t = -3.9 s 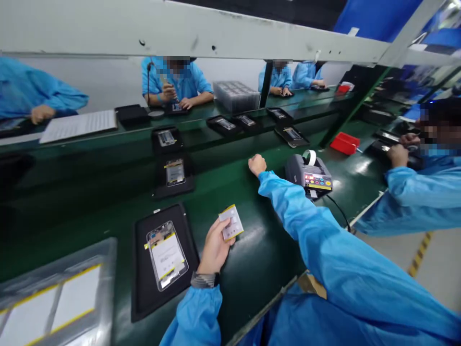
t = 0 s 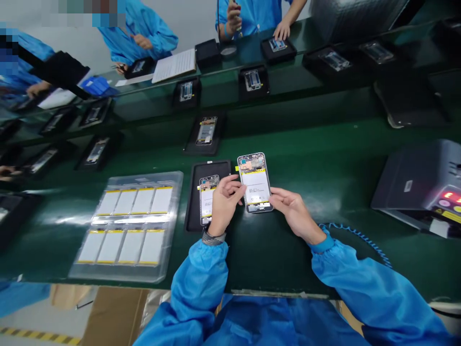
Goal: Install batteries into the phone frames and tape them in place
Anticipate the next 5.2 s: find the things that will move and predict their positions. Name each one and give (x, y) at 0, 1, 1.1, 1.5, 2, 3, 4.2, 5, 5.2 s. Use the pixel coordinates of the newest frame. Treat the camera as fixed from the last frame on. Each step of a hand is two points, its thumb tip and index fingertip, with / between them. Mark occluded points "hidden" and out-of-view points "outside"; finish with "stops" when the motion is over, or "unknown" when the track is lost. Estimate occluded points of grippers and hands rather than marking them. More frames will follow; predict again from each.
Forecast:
white battery with yellow edges: (255, 187) (267, 206) (268, 207) (268, 208) (270, 213) (281, 205) (276, 201) stops
open phone frame: (254, 182) (266, 202) (266, 203) (266, 203) (268, 209) (284, 204) (277, 202) (269, 204) (269, 205)
small piece of white tape: hidden hidden hidden hidden hidden (443, 228) (438, 230) (285, 218) (283, 218)
left hand: (248, 187)/(241, 181) (268, 193)/(267, 194) (268, 193)/(267, 192) (267, 195)/(267, 195) (269, 197)/(267, 203) (284, 209)/(277, 196) (281, 206)/(274, 194) stops
right hand: (268, 199)/(264, 191) (270, 195)/(272, 197) (270, 195)/(272, 199) (269, 196)/(273, 200) (269, 198)/(276, 204) (280, 184)/(290, 196) (445, 230)/(448, 239) (287, 217)/(291, 221) (285, 217)/(290, 221)

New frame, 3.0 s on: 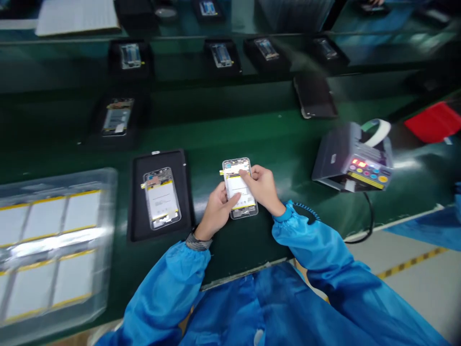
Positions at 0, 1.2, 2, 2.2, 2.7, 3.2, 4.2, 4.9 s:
white battery with yellow edges: (240, 190) (236, 187) (238, 186) (238, 187) (238, 187) (239, 187) (241, 188) (231, 186)
open phone frame: (240, 187) (235, 185) (236, 184) (237, 185) (236, 185) (238, 185) (240, 186) (230, 184)
small piece of white tape: (350, 185) (347, 187) (244, 202) (242, 202) (242, 201) (244, 203) hidden hidden
right hand: (237, 169)/(248, 180) (351, 187)/(352, 193) (247, 201)/(251, 203) (245, 201)/(250, 204) (245, 202)/(250, 205) (246, 203)/(252, 206) (242, 203)/(251, 196) (238, 208)/(243, 192)

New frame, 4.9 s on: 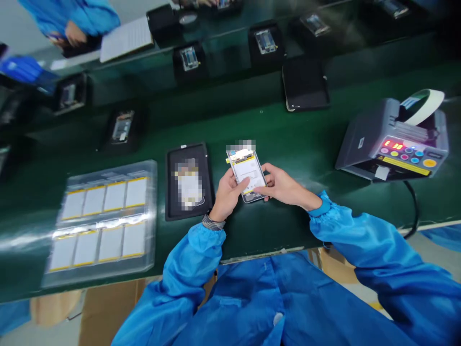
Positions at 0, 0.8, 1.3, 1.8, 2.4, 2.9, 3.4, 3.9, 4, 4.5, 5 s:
white battery with yellow edges: (249, 174) (267, 143) (273, 108) (277, 92) (273, 99) stops
open phone frame: (247, 172) (267, 139) (273, 105) (277, 90) (273, 96) stops
left hand: (251, 178)/(246, 167) (302, 139)/(290, 128) (309, 104)/(296, 99) (294, 80)/(286, 80) (277, 142)/(272, 153) (247, 170)/(247, 172) (245, 173)/(242, 175) (244, 172)/(244, 174) stops
right hand: (253, 192)/(258, 178) (294, 146)/(293, 147) (294, 139)/(292, 143) (279, 155)/(279, 159) (294, 147)/(288, 146) (242, 152)/(239, 158) (238, 154)/(234, 168) (236, 155)/(233, 169) (236, 155)/(233, 169) (236, 158)/(234, 171) (237, 160)/(238, 169)

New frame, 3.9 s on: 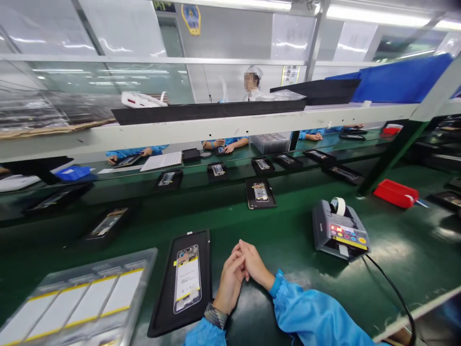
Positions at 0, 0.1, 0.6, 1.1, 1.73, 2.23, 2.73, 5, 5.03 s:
right hand: (239, 239)/(234, 255) (239, 240)/(234, 254) (238, 242)/(235, 257) (239, 245)/(238, 255) (237, 245)/(237, 256) (238, 245)/(238, 256) (238, 247)/(237, 257) (237, 253)/(236, 257) (237, 253)/(236, 257)

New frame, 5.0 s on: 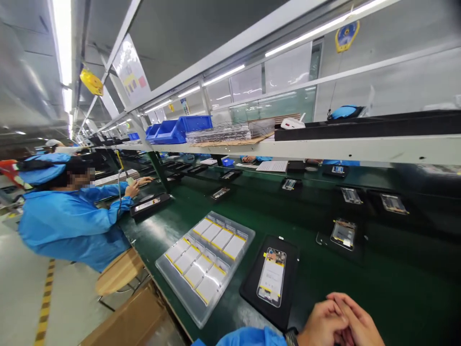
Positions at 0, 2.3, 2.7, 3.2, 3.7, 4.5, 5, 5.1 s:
left hand: (355, 319)/(346, 321) (236, 118)/(232, 122) (242, 103)/(232, 104) (214, 214)/(210, 216) (211, 277)/(208, 268) stops

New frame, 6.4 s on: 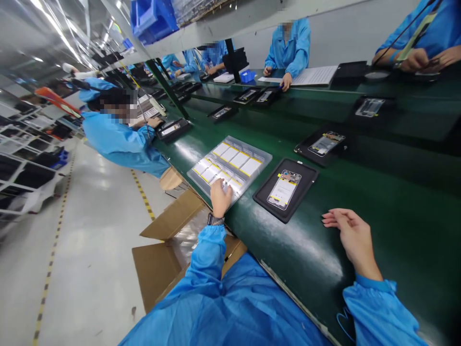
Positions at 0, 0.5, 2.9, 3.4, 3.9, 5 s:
white battery with yellow edges: hidden hidden (341, 209) (331, 212) (332, 183) (359, 216)
open phone frame: hidden hidden outside outside (387, 183) (349, 211)
left hand: (228, 186)/(225, 180) (233, 187)/(229, 179) (332, 206)/(331, 208) (333, 206)/(334, 210) (329, 182)/(325, 178) (343, 211)/(336, 204)
right hand: (333, 210)/(330, 213) (332, 209)/(330, 212) outside unknown

